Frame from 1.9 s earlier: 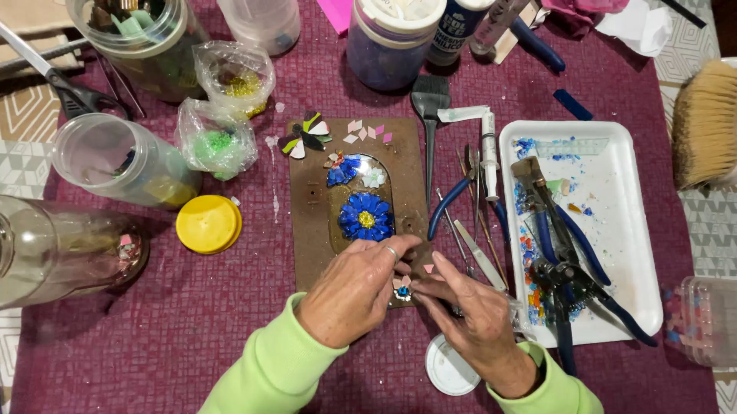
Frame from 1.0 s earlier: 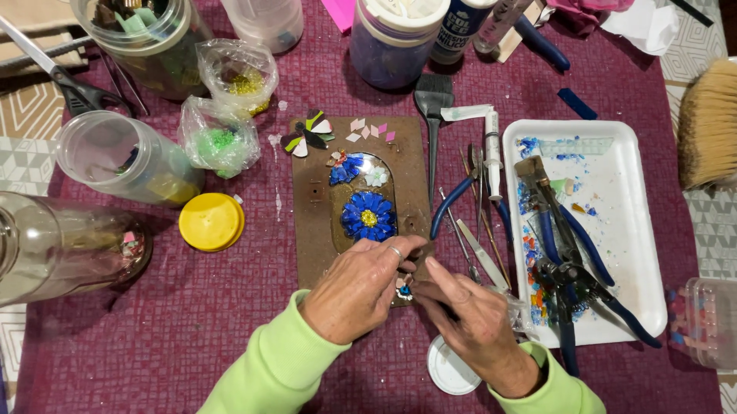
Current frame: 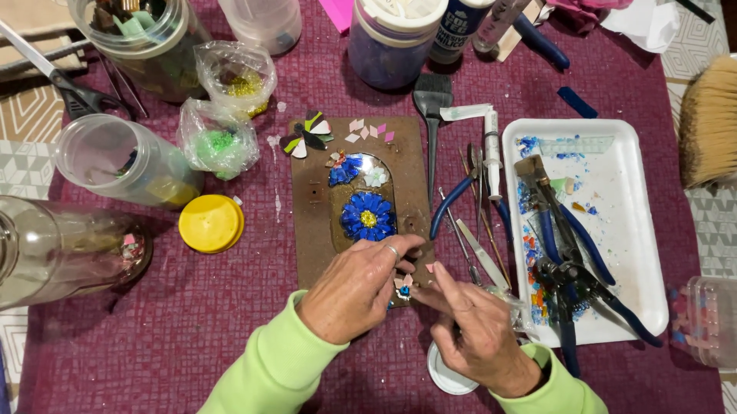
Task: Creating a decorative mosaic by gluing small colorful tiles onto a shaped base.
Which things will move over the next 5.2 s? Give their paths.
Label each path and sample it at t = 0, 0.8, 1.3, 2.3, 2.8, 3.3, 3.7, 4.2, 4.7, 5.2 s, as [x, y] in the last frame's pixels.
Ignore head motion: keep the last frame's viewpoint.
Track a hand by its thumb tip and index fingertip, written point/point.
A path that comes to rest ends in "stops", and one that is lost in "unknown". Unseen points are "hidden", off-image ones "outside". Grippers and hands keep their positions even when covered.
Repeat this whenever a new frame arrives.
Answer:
crumpled pink cloth: [584, 9] [584, 9] [584, 9] outside [577, 28] [618, 59] stops
right hand: [443, 315]/[441, 260] [447, 309]/[485, 253] [552, 272]/[607, 240] outside [611, 41]/[614, 45] [585, 215]/[596, 198] [442, 317]/[444, 290] [437, 311]/[436, 288] [445, 308]/[448, 300] [421, 302]/[414, 289]

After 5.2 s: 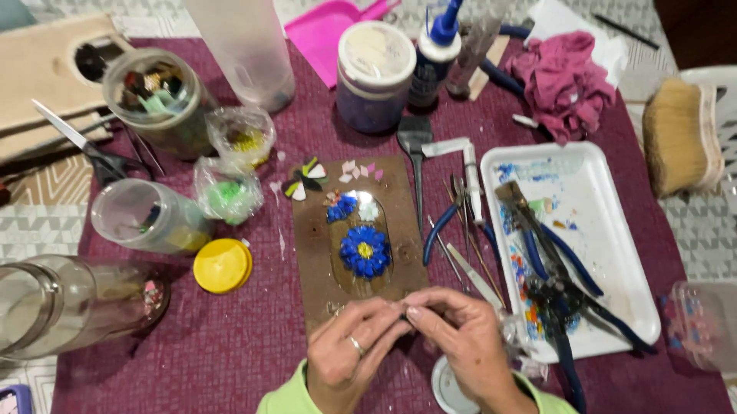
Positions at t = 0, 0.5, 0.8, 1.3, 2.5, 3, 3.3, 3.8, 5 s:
small pale pink petal tile: hidden [400, 309] [402, 321] [390, 325] [397, 319] stops
left hand: [406, 327]/[396, 305] [396, 318]/[370, 317] [396, 330]/[357, 311] [385, 332]/[357, 304] [394, 322]/[377, 291] [393, 321]/[381, 292] [394, 323]/[382, 291] [394, 321]/[383, 290] [345, 316]/[318, 292]
right hand: [416, 313]/[409, 302] [414, 316]/[402, 313] [417, 317]/[404, 319] [440, 307]/[434, 298] [432, 310]/[426, 300] [431, 310]/[427, 301] [432, 310]/[426, 300] [433, 310]/[427, 300] [429, 303]/[427, 279]

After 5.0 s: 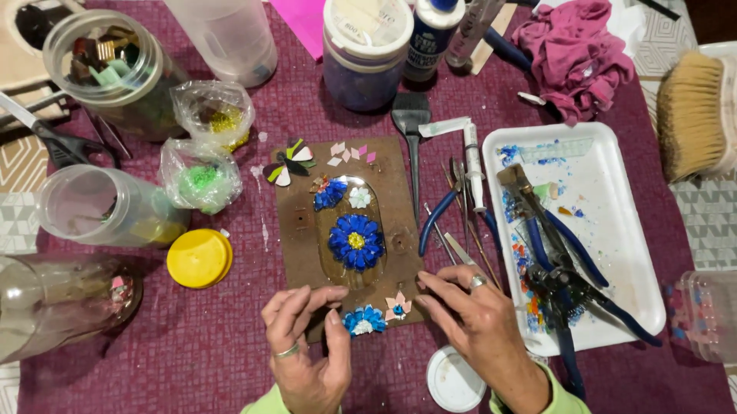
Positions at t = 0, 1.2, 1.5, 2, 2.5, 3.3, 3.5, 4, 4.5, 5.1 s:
small pink triangular tile: hidden [415, 378] [408, 375] [405, 363] [403, 351] [397, 320] [398, 319] [398, 319] [399, 318] hidden
left hand: [336, 311]/[305, 288] [413, 387]/[407, 339] [400, 393]/[405, 370] [391, 358]/[396, 329] [389, 355]/[388, 321] [383, 339]/[369, 284] [385, 334]/[368, 282] stops
right hand: [426, 296]/[424, 271] [425, 382]/[426, 382] [428, 361]/[413, 375] [416, 370]/[413, 360] [420, 365]/[410, 344] [409, 335]/[399, 318] [411, 333]/[401, 313] [415, 332]/[400, 311] [413, 333]/[400, 315] [409, 333]/[401, 316]

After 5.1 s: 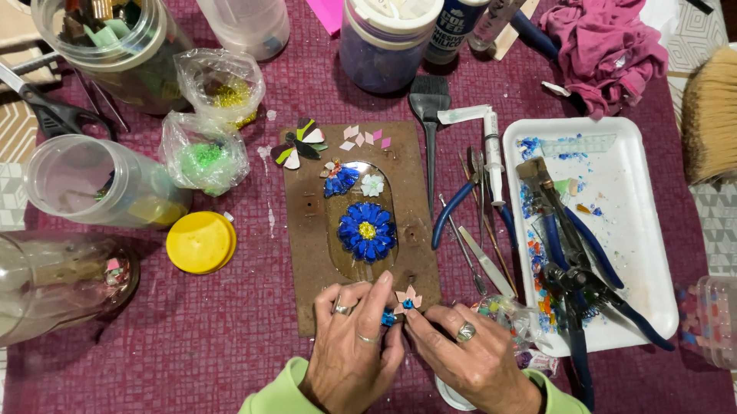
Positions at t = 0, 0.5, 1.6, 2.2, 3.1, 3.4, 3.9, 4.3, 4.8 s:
left hand: [395, 329]/[382, 276] [403, 320]/[397, 282] [407, 318]/[393, 279] [407, 318]/[394, 277] [407, 322]/[394, 279] [382, 327]/[368, 272] [377, 329]/[373, 272] [385, 335]/[382, 267] [385, 335]/[385, 262]
right hand: [417, 329]/[411, 312] [439, 316]/[435, 292] [427, 313]/[427, 297] [438, 316]/[432, 295] [428, 317]/[429, 297] [444, 330]/[419, 295] [439, 329]/[414, 297] [426, 319]/[426, 302] [427, 325]/[421, 305]

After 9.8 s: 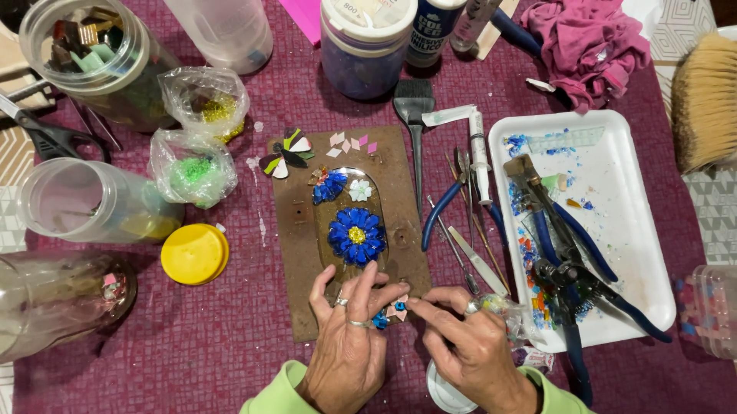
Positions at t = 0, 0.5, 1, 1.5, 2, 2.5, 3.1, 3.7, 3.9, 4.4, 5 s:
white glue syringe: [479, 158] [479, 158] [479, 158] [479, 158] [479, 158] [488, 158] [567, 162] [472, 245] [474, 246] [485, 247] [483, 248]
left hand: [372, 329]/[371, 265] [373, 329]/[372, 266] [373, 328]/[372, 265] [373, 328]/[373, 265] [372, 331]/[377, 267] [375, 330]/[380, 268] [376, 331]/[383, 269] [385, 320]/[394, 268] [388, 317]/[385, 262] [407, 304]/[411, 252] [420, 308]/[415, 249]
right hand: [430, 327]/[412, 302] [430, 320]/[420, 295] [431, 321]/[419, 295] [430, 318]/[419, 294] [477, 303]/[472, 281] [527, 201]/[495, 172] [573, 172]/[573, 157] [503, 220]/[494, 206] [508, 221]/[500, 206] [517, 223]/[510, 208] [510, 225]/[503, 209]

